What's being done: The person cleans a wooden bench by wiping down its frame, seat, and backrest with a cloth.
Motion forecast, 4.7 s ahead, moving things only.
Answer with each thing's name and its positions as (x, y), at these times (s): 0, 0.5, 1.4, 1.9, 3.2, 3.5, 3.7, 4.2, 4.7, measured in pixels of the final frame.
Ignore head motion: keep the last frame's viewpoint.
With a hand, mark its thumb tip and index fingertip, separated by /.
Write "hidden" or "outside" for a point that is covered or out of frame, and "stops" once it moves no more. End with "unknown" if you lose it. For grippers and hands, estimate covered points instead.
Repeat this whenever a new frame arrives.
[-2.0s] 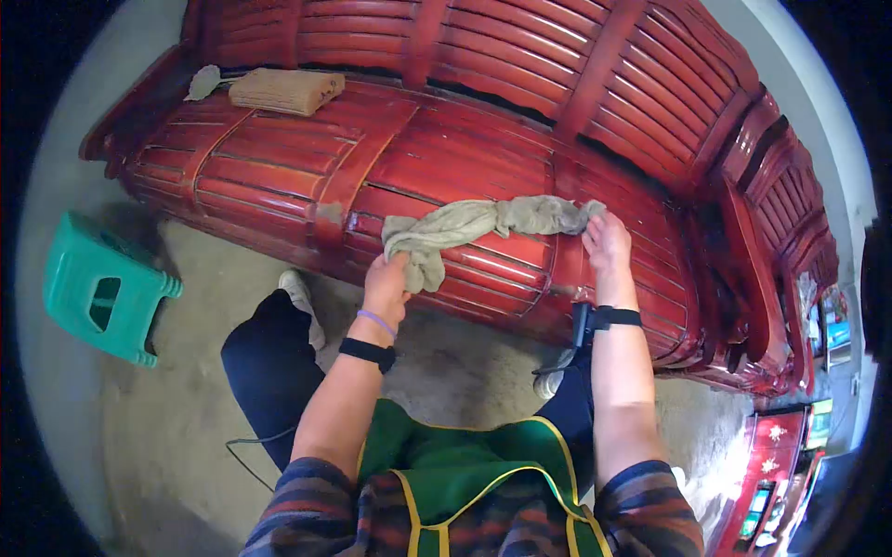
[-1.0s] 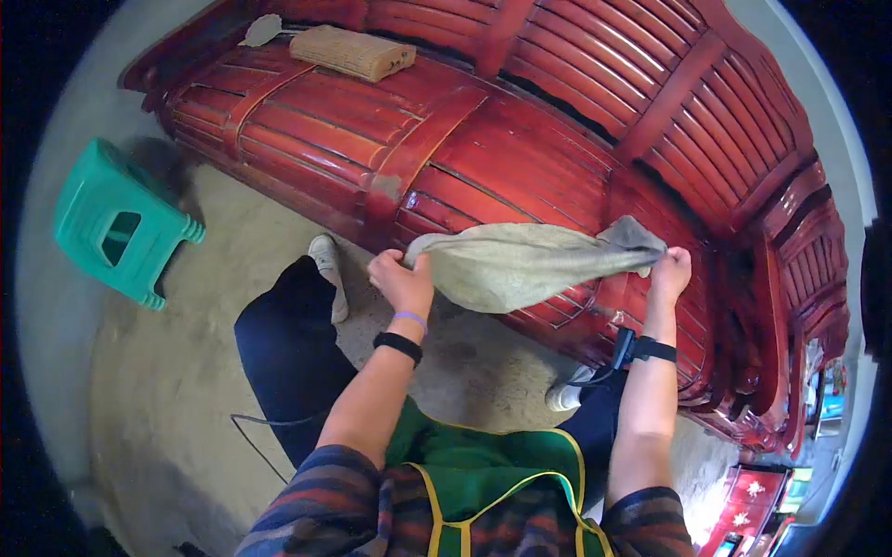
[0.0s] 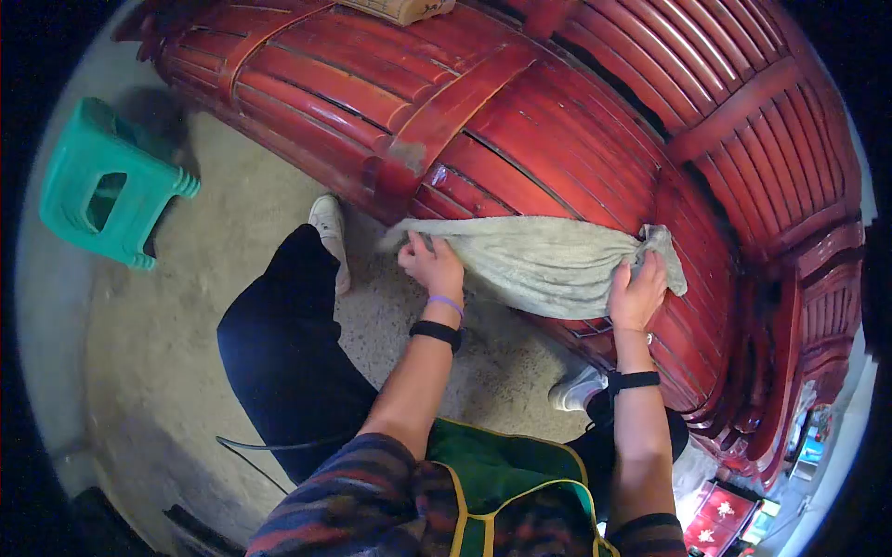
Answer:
grey-green cleaning cloth: (546, 262) (537, 259) (560, 266) (545, 263) (554, 260) (576, 269) (578, 271) (557, 265) (559, 265)
left hand: (434, 237)/(410, 232) (432, 245)/(411, 234) (495, 293)/(484, 285) (444, 252)/(423, 232) (484, 244)/(476, 228) (523, 284)/(523, 265) (534, 291)/(536, 274) (470, 214)/(462, 194) (475, 196)/(466, 181)

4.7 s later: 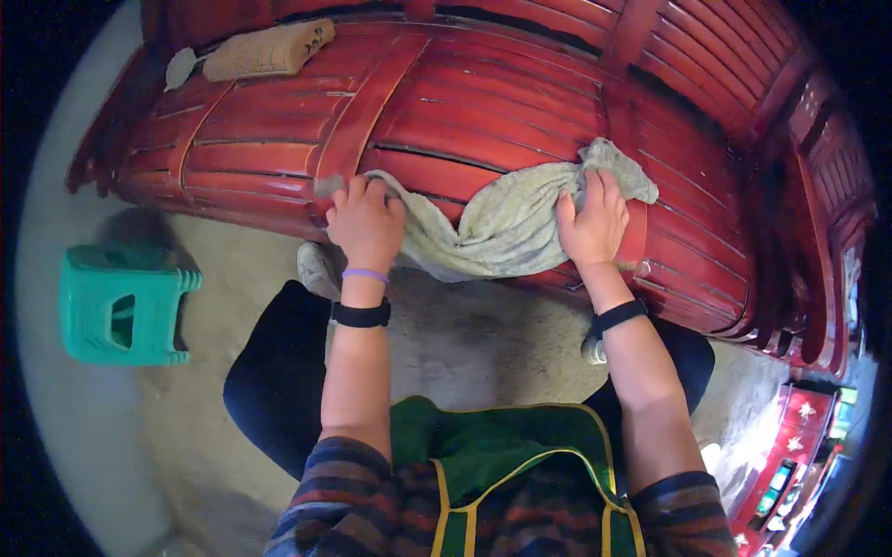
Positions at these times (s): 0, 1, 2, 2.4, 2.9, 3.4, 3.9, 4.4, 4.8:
grey-green cleaning cloth: (499, 230) (550, 216) (504, 210) (510, 209) (525, 210) (609, 225) (490, 238) (494, 248) (504, 236)
left hand: (391, 201)/(379, 191) (524, 243)/(527, 228) (400, 148)/(383, 149) (419, 148)/(403, 150) (488, 161)/(472, 164) (628, 238)/(626, 230) (368, 209)/(381, 199) (417, 237)/(385, 229) (445, 243)/(431, 259)
right hand: (565, 195)/(592, 170) (568, 196)/(595, 171) (571, 196)/(597, 173) (572, 197)/(598, 173) (577, 199)/(595, 175) (671, 219)/(672, 206) (531, 200)/(558, 161) (526, 172)/(551, 145) (494, 148)/(524, 126)

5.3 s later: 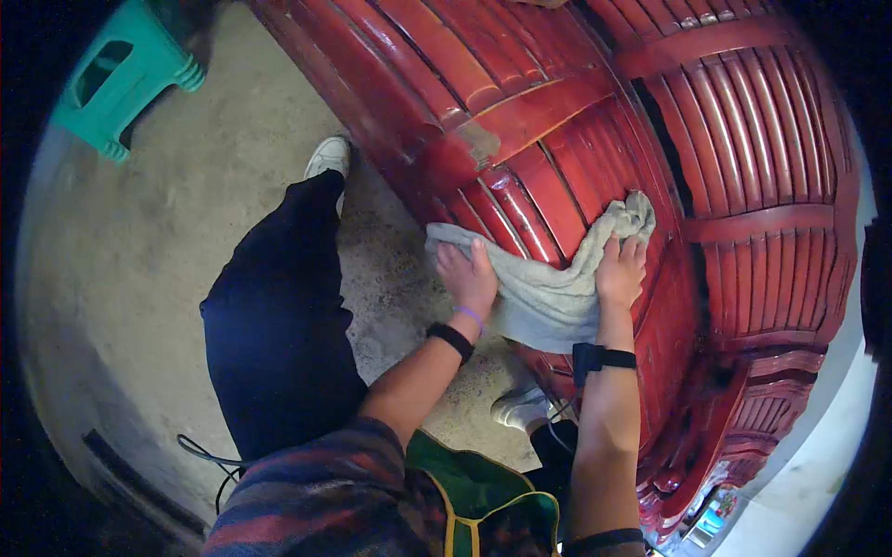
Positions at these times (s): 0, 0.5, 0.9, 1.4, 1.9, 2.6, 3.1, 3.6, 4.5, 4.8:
grey-green cleaning cloth: (551, 292) (543, 282) (541, 280) (542, 280) (571, 281) (506, 240) (518, 251) (501, 222) (491, 223) (490, 223)
left hand: (487, 248)/(450, 246) (465, 236)/(438, 236) (442, 219)/(440, 225) (430, 223)/(455, 217) (529, 319)/(558, 321) (376, 147)/(367, 140) (413, 180)/(391, 177) (366, 145)/(374, 140) (382, 138)/(363, 138) (389, 144)/(367, 145)
right hand: (612, 236)/(634, 236) (611, 235)/(633, 235) (611, 235)/(632, 237) (609, 236)/(633, 234) (609, 238)/(634, 234) (546, 240)/(600, 210) (568, 209)/(610, 182) (547, 205)/(593, 184) (549, 201)/(594, 183) (554, 201)/(594, 182)

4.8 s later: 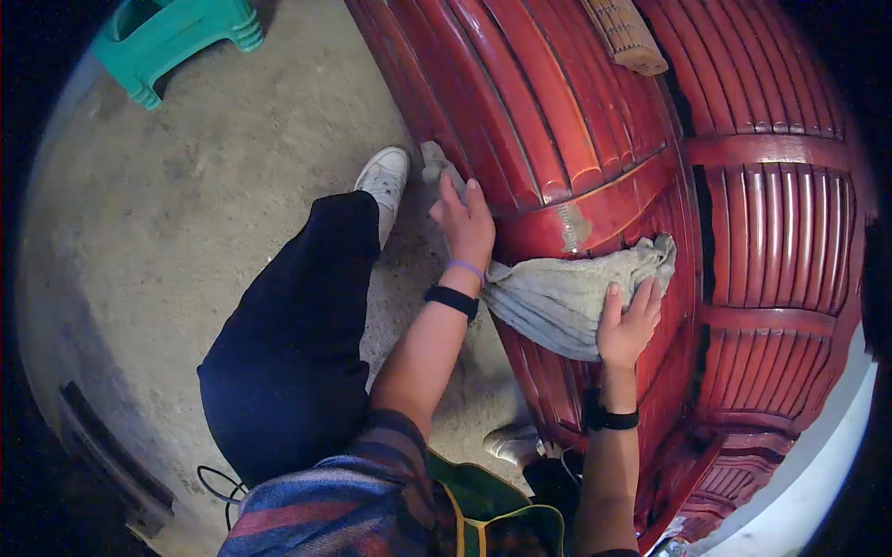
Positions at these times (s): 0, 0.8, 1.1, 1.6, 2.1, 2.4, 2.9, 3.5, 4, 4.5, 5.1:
grey-green cleaning cloth: (555, 297) (557, 299) (572, 299) (573, 299) (571, 297) (575, 293) (566, 281) (572, 304) (574, 298) (563, 297) (564, 294)
left hand: (473, 187)/(444, 177) (470, 180)/(453, 172) (530, 243)/(498, 222) (562, 223)/(553, 221) (530, 215)/(521, 203) (555, 220)/(550, 204) (617, 207)/(613, 183) (498, 217)/(490, 204) (522, 218)/(511, 203) (476, 205)/(462, 185) (469, 171)/(462, 158)

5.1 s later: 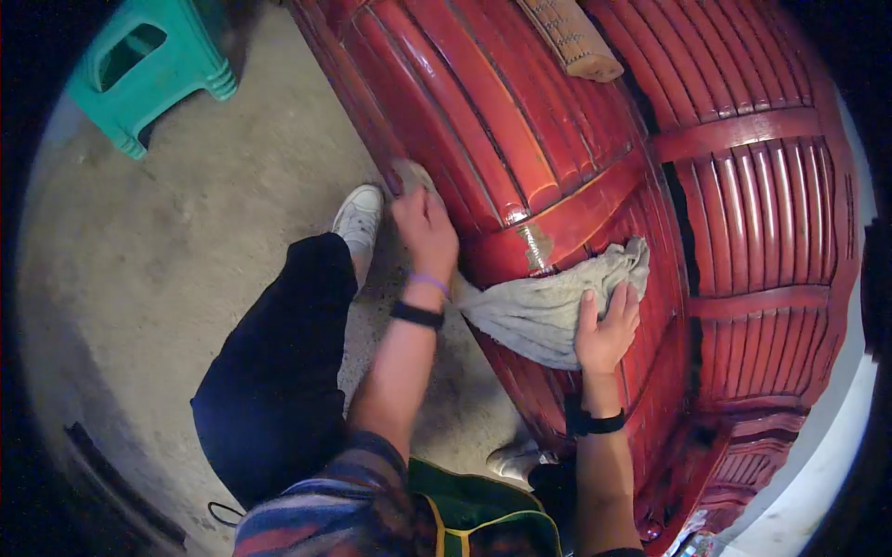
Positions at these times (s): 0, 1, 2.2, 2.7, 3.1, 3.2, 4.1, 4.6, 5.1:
grey-green cleaning cloth: (537, 309) (543, 279) (567, 286) (585, 310) (605, 368) (610, 366) (613, 409) (627, 394) (617, 380)
left hand: (433, 203)/(425, 190) (584, 253)/(583, 223) (599, 212)/(599, 194) (560, 261)/(575, 230) (603, 353)/(623, 324) (615, 354)/(633, 319) (617, 410)/(631, 387) (646, 369)/(664, 348) (641, 367)/(654, 350)

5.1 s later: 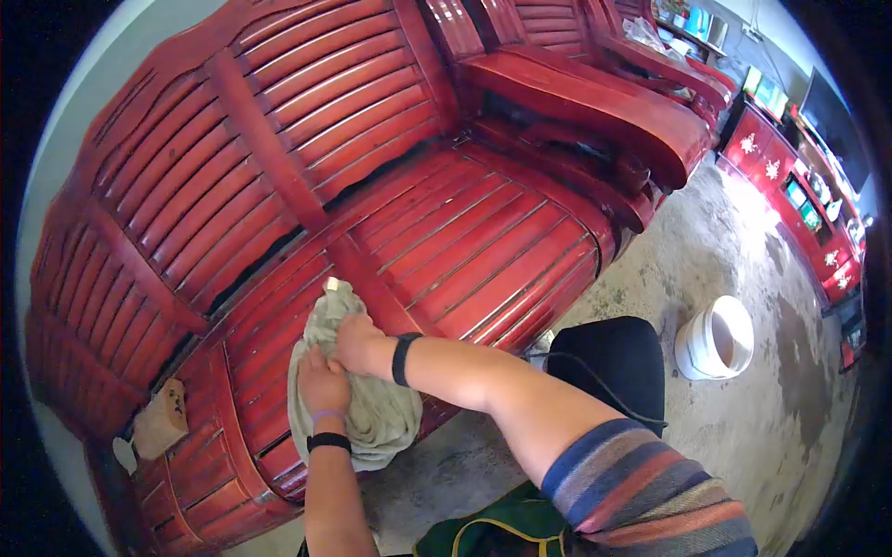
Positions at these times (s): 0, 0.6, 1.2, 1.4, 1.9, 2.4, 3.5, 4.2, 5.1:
grey-green cleaning cloth: (351, 387) (363, 417) (317, 556) outside (116, 426) (279, 417) (233, 423) (233, 360) (246, 343)
left hand: (332, 363)/(316, 347) (344, 397)/(337, 399) outside/(275, 550) outside outside (181, 546)/(183, 540) (235, 501)/(219, 491) stops
right hand: (347, 361)/(356, 348) (375, 398)/(379, 386) (330, 547)/(315, 540) outside (39, 360)/(49, 368) (269, 434)/(258, 385) (235, 424)/(219, 416) (197, 367)/(195, 351) (218, 343)/(218, 336)

